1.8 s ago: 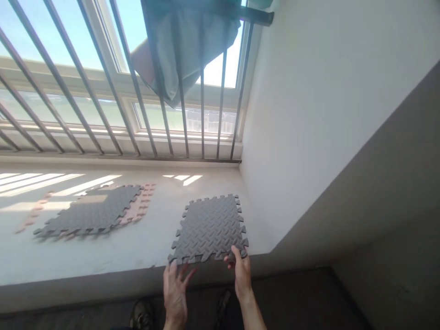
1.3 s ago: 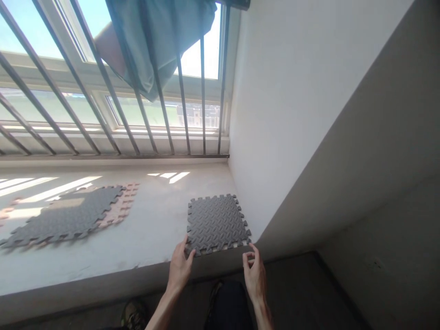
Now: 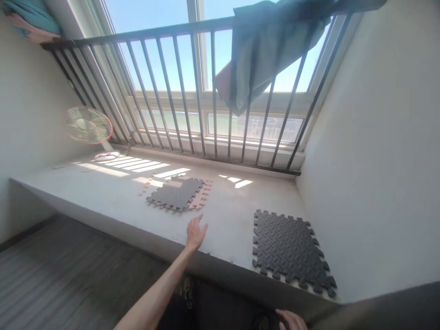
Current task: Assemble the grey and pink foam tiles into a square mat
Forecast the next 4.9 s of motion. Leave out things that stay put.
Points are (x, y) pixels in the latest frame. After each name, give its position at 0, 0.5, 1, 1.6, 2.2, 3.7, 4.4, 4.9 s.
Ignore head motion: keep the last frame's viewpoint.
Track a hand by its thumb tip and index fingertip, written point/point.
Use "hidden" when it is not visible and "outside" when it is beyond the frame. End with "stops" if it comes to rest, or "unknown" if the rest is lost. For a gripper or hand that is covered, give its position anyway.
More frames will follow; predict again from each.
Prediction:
grey foam tile: (175, 193) (174, 191) (181, 203) (214, 250) (227, 221) (224, 225) (225, 248) (225, 221)
left hand: (205, 224)/(201, 217) (177, 202)/(173, 205) (185, 223)/(180, 225) (190, 278)/(190, 276) (208, 234)/(207, 227) (204, 245)/(202, 236) (193, 251)/(190, 238) (204, 223)/(201, 214)

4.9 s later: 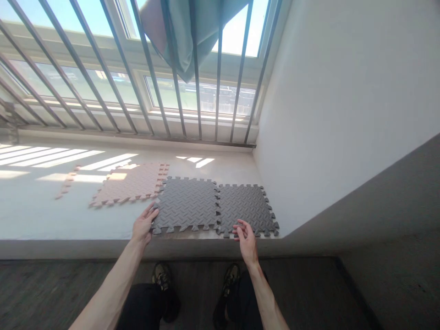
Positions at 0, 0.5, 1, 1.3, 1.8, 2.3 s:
left hand: (159, 211)/(156, 202) (160, 211)/(157, 202) (161, 212)/(158, 206) (194, 226)/(199, 211) (213, 238)/(215, 216) (213, 238)/(216, 216)
right hand: (239, 226)/(238, 221) (238, 227)/(235, 224) (235, 229)/(231, 225) (216, 236)/(213, 224) (215, 218)/(213, 210) (214, 201)/(214, 200)

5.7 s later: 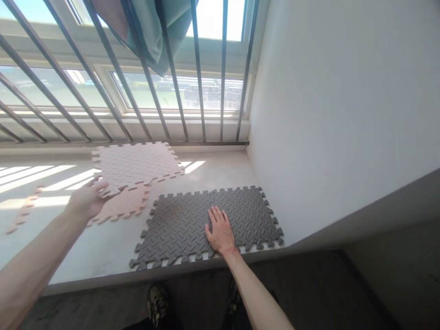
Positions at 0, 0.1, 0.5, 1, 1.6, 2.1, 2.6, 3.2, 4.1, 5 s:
pink foam tile: hidden (171, 163) (227, 173) (234, 174) stops
pink foam tile: (120, 204) (120, 204) (120, 204) (120, 204) (120, 204) (120, 204) (120, 204) (120, 204) (120, 204) (112, 198)
right hand: (206, 226)/(208, 210) (206, 225)/(208, 210) (206, 224)/(209, 209) (223, 214)/(222, 202) (251, 192)/(252, 185) (244, 195)/(243, 186) (228, 196)/(230, 188) (239, 197)/(244, 186) (225, 213)/(227, 199) (215, 224)/(218, 208)

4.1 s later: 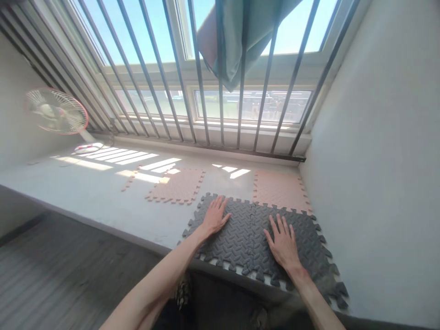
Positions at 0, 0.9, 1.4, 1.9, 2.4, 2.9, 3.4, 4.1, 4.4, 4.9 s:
pink foam tile: (177, 185) (175, 185) (199, 166) (228, 180) (232, 180) stops
left hand: (230, 213)/(228, 198) (163, 193)/(148, 189) (178, 170)/(176, 169) (211, 183)/(208, 179) (215, 183)/(211, 179) (220, 196)/(222, 188) (219, 200)/(219, 190) (219, 202)/(217, 190) (222, 206)/(219, 192) (222, 206)/(221, 194)
right hand: (266, 230)/(270, 217) (254, 238)/(258, 223) (253, 237)/(259, 222) (253, 235)/(259, 221) (253, 236)/(259, 222) (250, 210)/(251, 199) (245, 208)/(249, 200) (236, 212)/(239, 199) (235, 207)/(237, 196) (223, 206)/(228, 196)

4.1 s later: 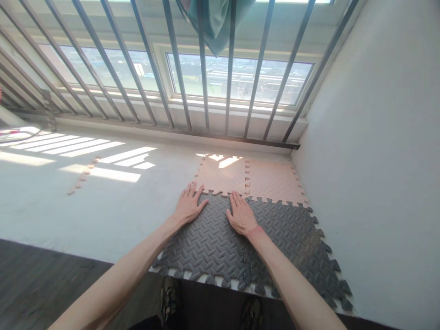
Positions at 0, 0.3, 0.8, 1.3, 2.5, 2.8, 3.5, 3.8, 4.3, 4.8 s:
left hand: (207, 200)/(203, 186) (210, 204)/(207, 188) (210, 205)/(209, 190) (210, 205)/(208, 189) (203, 191)/(205, 183) (203, 191)/(205, 182) (203, 191)/(205, 182) (204, 191)/(206, 181) (206, 192)/(205, 180) (207, 195)/(205, 183)
right hand: (228, 211)/(231, 195) (226, 206)/(228, 192) (212, 205)/(217, 192) (229, 195)/(240, 184) (240, 193)/(245, 182) (237, 184)/(243, 175) (233, 165)/(242, 164) (237, 166)/(243, 160) (237, 178)/(243, 169) (222, 201)/(224, 187)

